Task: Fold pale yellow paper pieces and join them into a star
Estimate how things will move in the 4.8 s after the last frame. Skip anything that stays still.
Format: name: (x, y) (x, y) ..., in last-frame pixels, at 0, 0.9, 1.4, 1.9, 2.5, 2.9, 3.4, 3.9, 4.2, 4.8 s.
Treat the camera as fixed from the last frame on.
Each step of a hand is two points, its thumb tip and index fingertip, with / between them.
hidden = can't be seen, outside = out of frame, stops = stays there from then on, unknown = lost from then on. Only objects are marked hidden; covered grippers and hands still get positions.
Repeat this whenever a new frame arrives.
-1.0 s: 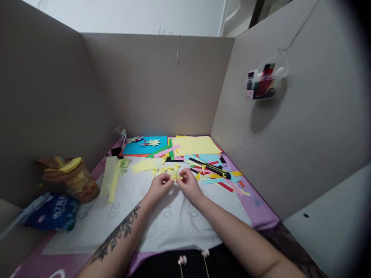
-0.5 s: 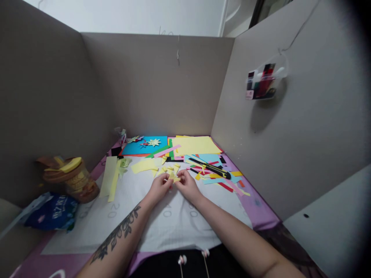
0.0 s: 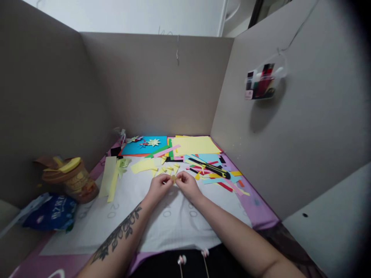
right hand: (176, 180)/(177, 180) (180, 185)/(177, 187) (177, 182)/(175, 185) (179, 179)/(176, 182) (180, 181)/(174, 172) (180, 181)/(173, 177) (177, 180)/(176, 179) (176, 181)/(176, 181) stops

